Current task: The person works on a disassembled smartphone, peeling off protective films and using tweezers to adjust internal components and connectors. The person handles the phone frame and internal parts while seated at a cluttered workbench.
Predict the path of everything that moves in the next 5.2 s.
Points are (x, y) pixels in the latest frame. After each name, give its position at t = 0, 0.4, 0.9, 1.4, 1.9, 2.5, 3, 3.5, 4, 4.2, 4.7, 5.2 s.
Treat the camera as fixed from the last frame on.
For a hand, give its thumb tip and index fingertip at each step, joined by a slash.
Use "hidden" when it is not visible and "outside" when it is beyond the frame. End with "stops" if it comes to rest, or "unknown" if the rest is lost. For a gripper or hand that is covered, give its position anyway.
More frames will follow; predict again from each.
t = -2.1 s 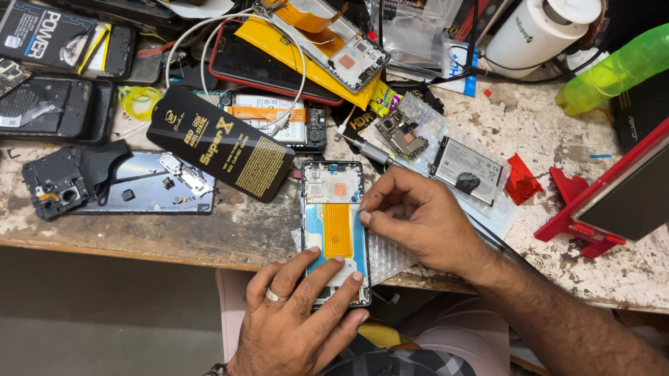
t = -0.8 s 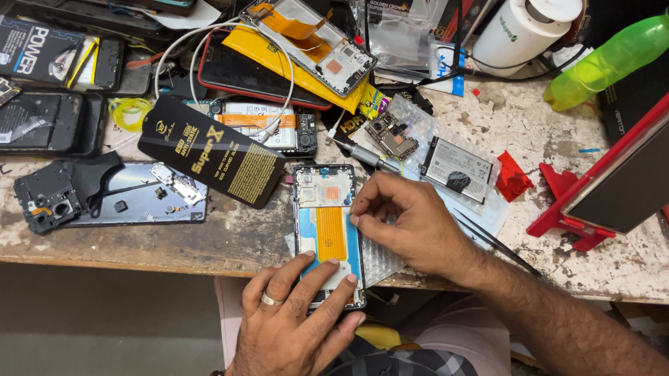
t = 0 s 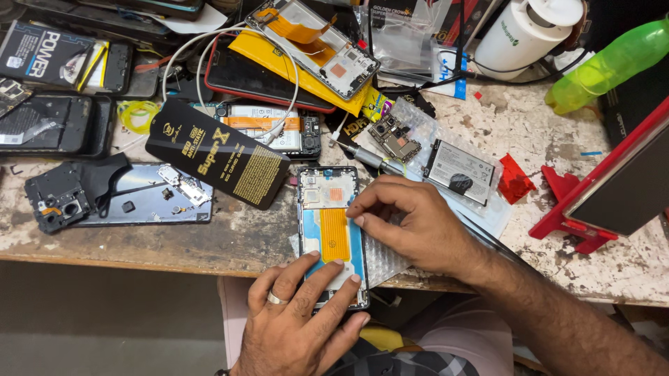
right hand: (361, 222)/(357, 213) (361, 222)/(359, 214) (361, 222)/(359, 212) (362, 221)/(360, 213) (360, 221)/(360, 212) (360, 220)/(360, 212) (356, 220)/(358, 211) (354, 211)/(363, 197) (369, 241)/(356, 215) (372, 253)/(351, 220) (379, 236)/(366, 215) (367, 282)/(373, 216)

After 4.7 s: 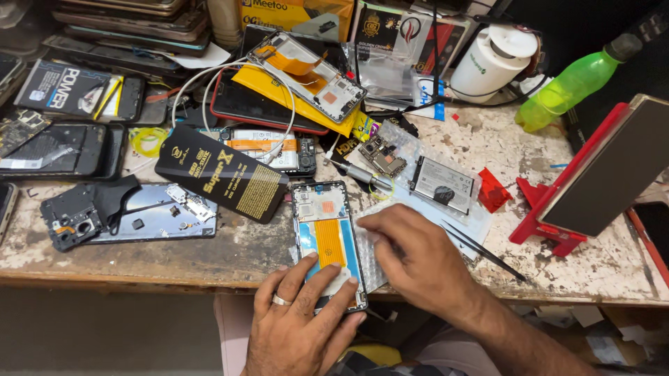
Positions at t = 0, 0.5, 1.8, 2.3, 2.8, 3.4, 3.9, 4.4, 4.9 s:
open smartphone frame with orange flex cable and blue film: (327, 247) (334, 246) (342, 260) (354, 300) (347, 301) (330, 282) (336, 286) (341, 305) (355, 323)
left hand: (358, 319)/(347, 282) (323, 305)/(295, 255) (325, 320)/(289, 276) (361, 313)/(353, 282) (349, 306)/(340, 273) (325, 289)/(324, 265) (334, 293)/(335, 272) (340, 308)/(335, 275) (362, 311)/(359, 284)
right hand: (376, 240)/(362, 221) (366, 281)/(369, 221) (388, 288)/(379, 243) (395, 289)/(389, 275) (389, 296)/(377, 279) (427, 275)/(392, 273) (405, 291)/(390, 283) (392, 308)/(398, 316) (433, 323)/(436, 318)

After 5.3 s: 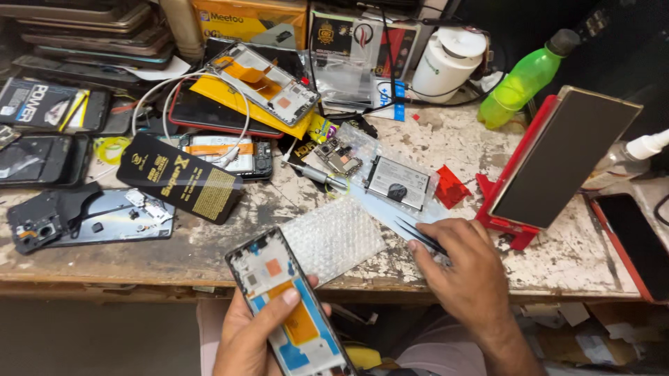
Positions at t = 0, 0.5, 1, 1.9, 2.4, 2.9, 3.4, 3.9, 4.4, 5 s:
open smartphone frame with orange flex cable and blue film: (291, 308) (312, 261) (308, 258) (309, 261) (311, 261) (313, 263) (314, 263) (316, 266) (321, 268) (321, 269)
black tweezers: (431, 241) (456, 253) (410, 281) (374, 289) (375, 287) (376, 281) (381, 280) (397, 274) (392, 268) (392, 270)
left hand: (293, 290)/(284, 261) (312, 243)/(313, 223) (308, 245)/(310, 223) (317, 244)/(306, 217) (318, 245)/(308, 218) (320, 245)/(309, 219) (319, 244)/(310, 218) (322, 246)/(316, 219) (323, 244)/(322, 223) (324, 243)/(322, 224)
right hand: (416, 247)/(425, 232) (438, 246)/(435, 236) (380, 273)/(384, 255) (347, 272)/(344, 255) (350, 273)/(343, 255) (348, 265)/(346, 249) (347, 258)/(349, 247) (357, 255)/(370, 244) (355, 243)/(364, 233) (353, 241)/(361, 231)

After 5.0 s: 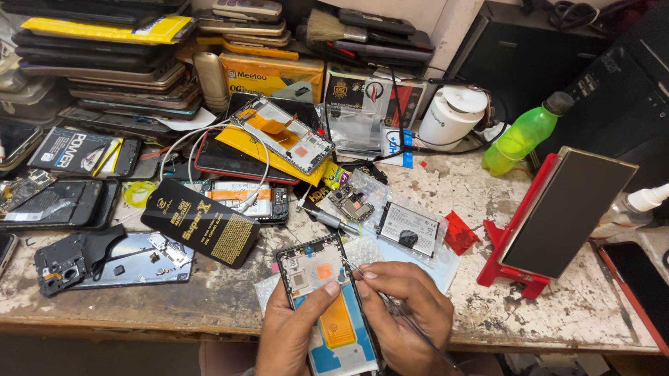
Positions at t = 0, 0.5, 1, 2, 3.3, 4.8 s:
open smartphone frame with orange flex cable and blue film: (329, 314) (330, 316) (345, 318) stops
black tweezers: (402, 316) (411, 307) (418, 276) (436, 304) (422, 298) (413, 309)
left hand: (331, 287)/(329, 267) (332, 289)/(330, 267) (357, 296)/(353, 274) (350, 293)/(350, 272) (349, 296)/(345, 269) (349, 293)/(346, 267)
right hand: (362, 286)/(370, 277) (380, 288)/(386, 272) (376, 276)/(366, 246) (410, 281)/(407, 252) (383, 277)/(387, 268) (376, 281)/(382, 270)

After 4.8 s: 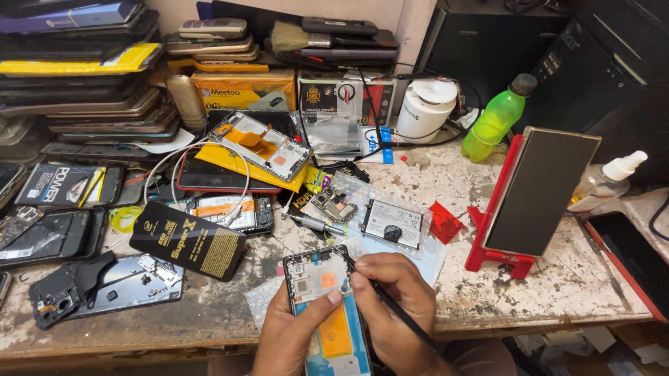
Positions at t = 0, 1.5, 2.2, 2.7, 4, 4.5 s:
open smartphone frame with orange flex cable and blue film: (329, 324) outside stops
black tweezers: (395, 306) outside outside outside outside outside
left hand: (334, 297)/(330, 272) outside/(354, 352) outside/(350, 352) outside/(359, 360) outside/(361, 362) outside/(358, 362)
right hand: (358, 282)/(362, 270) outside outside outside outside outside

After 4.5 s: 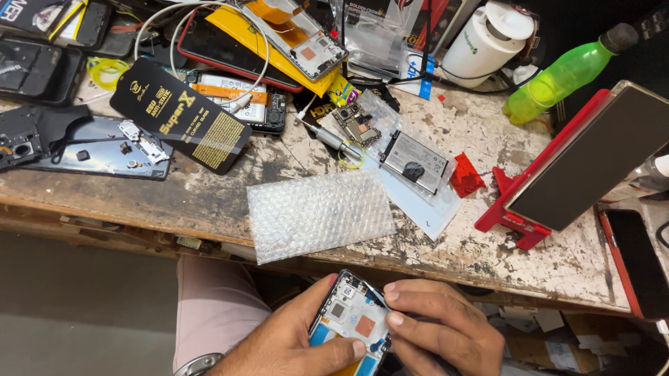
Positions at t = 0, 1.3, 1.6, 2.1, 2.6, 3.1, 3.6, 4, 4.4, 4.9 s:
open smartphone frame with orange flex cable and blue film: (342, 336) (347, 338) (347, 339) (350, 339) (349, 339) (350, 341) (351, 343) (354, 342) (355, 342) (357, 352)
black tweezers: (407, 330) (412, 337) (410, 336) (418, 334) (414, 335) (418, 335) (415, 335) (422, 332) (458, 318) (406, 322)
left hand: (354, 346)/(360, 282) (358, 351)/(369, 290) (361, 352)/(372, 291) (361, 353)/(370, 292) (362, 355)/(374, 294) (362, 355)/(374, 294) (364, 360)/(375, 297) (368, 360)/(378, 296) (365, 361)/(379, 296) (367, 368)/(370, 287)
right hand: (383, 333)/(397, 315) (375, 331)/(390, 316) (374, 332)/(384, 315) (386, 337)/(398, 320) (376, 337)/(389, 318) (377, 336)/(395, 325) (376, 335)/(391, 320) (386, 335)/(404, 325) (411, 294)/(411, 277) (378, 316)/(362, 300)

